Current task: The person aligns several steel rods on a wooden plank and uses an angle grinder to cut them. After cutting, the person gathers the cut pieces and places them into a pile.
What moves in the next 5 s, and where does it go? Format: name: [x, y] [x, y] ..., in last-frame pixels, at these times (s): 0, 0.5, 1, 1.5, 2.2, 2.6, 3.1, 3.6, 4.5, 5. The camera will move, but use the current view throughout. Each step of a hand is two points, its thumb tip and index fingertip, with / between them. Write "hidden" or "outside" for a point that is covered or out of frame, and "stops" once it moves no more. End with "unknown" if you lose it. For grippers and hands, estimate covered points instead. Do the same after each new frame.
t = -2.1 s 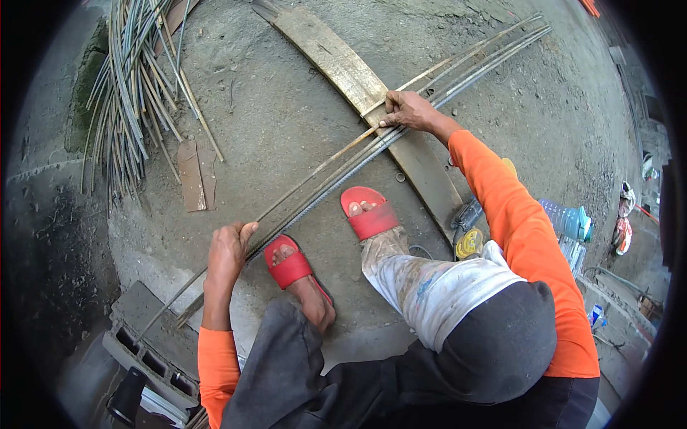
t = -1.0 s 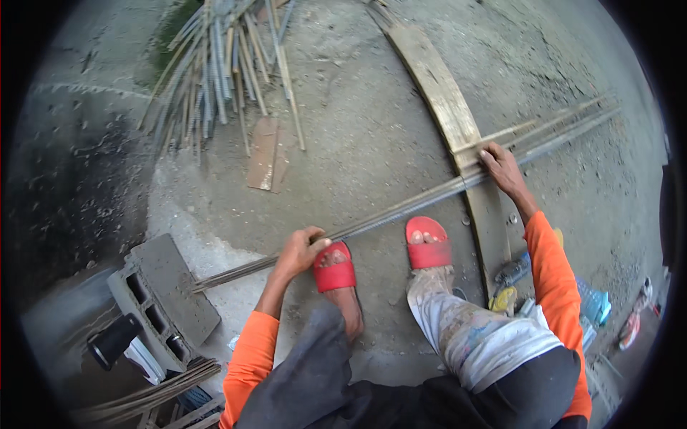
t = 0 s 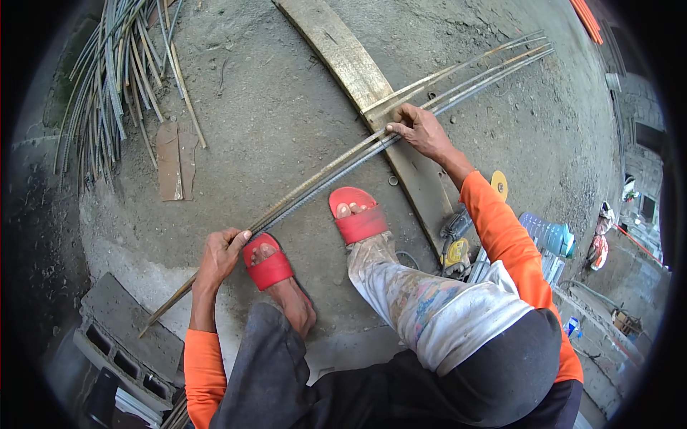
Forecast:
long rusty steel rod: [266, 217] [264, 217] [262, 237] [247, 237] [213, 281] [217, 311] [207, 268] [135, 222] hidden hidden
left hand: [247, 233]/[241, 245] [246, 234]/[233, 250] [250, 257]/[232, 277] [235, 253]/[222, 268] [182, 325]/[168, 351] [217, 372]/[134, 413] [192, 286]/[178, 298] [110, 270]/[108, 300] [242, 245]/[237, 247] [238, 260]/[228, 276]
right hand: [390, 127]/[401, 123] [385, 131]/[403, 122] [385, 134]/[401, 126] [381, 134]/[397, 126] [375, 133]/[390, 126] [365, 129]/[379, 121] [373, 130]/[388, 121] [380, 125]/[394, 123] [411, 120]/[413, 117] [396, 108]/[401, 99]

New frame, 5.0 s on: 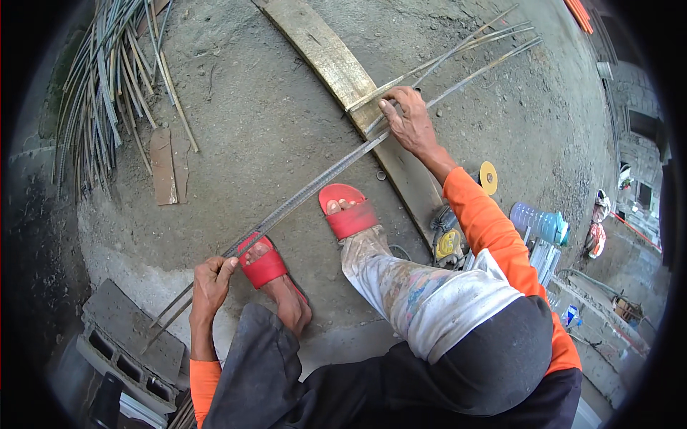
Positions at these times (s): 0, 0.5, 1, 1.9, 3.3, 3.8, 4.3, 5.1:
long orange and grey steel rod: [258, 236] [263, 238] [272, 210] [243, 135] hidden hidden hidden hidden
long grey steel rod: [261, 232] [261, 232] [261, 232] [261, 232] [265, 220] [259, 223] [253, 241] [403, 122]
left hand: [233, 259]/[224, 275] [226, 269]/[223, 293] [238, 264]/[214, 266] [215, 194]/[176, 216] [243, 245]/[237, 247] [236, 247]/[231, 260] [236, 260]/[227, 279] [341, 179]/[305, 170]
right hand: [381, 105]/[386, 96] [358, 86]/[367, 86] [349, 88]/[360, 82] [350, 88]/[361, 78] [393, 92]/[397, 88] [363, 92]/[377, 80] [361, 91]/[373, 79] [350, 91]/[363, 75]

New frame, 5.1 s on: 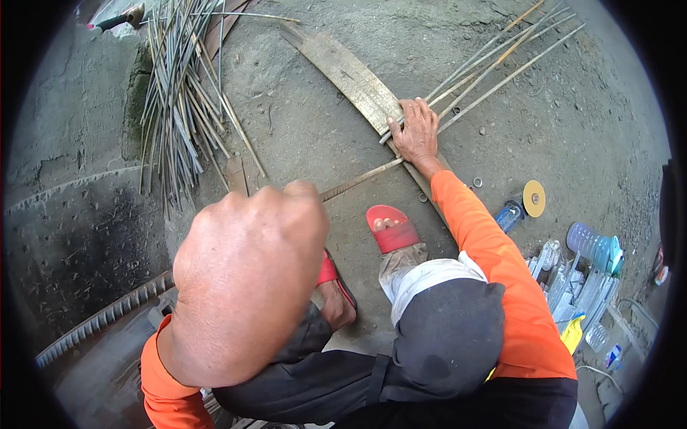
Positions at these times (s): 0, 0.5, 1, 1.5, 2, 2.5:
long grey steel rod: [325, 196] [279, 239] [104, 146] hidden hidden hidden
bunch of short cut steel rods: [478, 73] [478, 73] [478, 73] [492, 85] [490, 76] [551, 93]
left hand: [308, 226]/[283, 222] [270, 244]/[259, 251] [111, 150]/[111, 152] [312, 236]/[308, 222] [300, 237]/[299, 230] [328, 384]/[329, 384]
right hand: [389, 120]/[402, 102] [396, 118]/[411, 99] [398, 120]/[413, 101] [447, 154]/[430, 100] [439, 118]/[430, 106] [502, 166]/[505, 150]

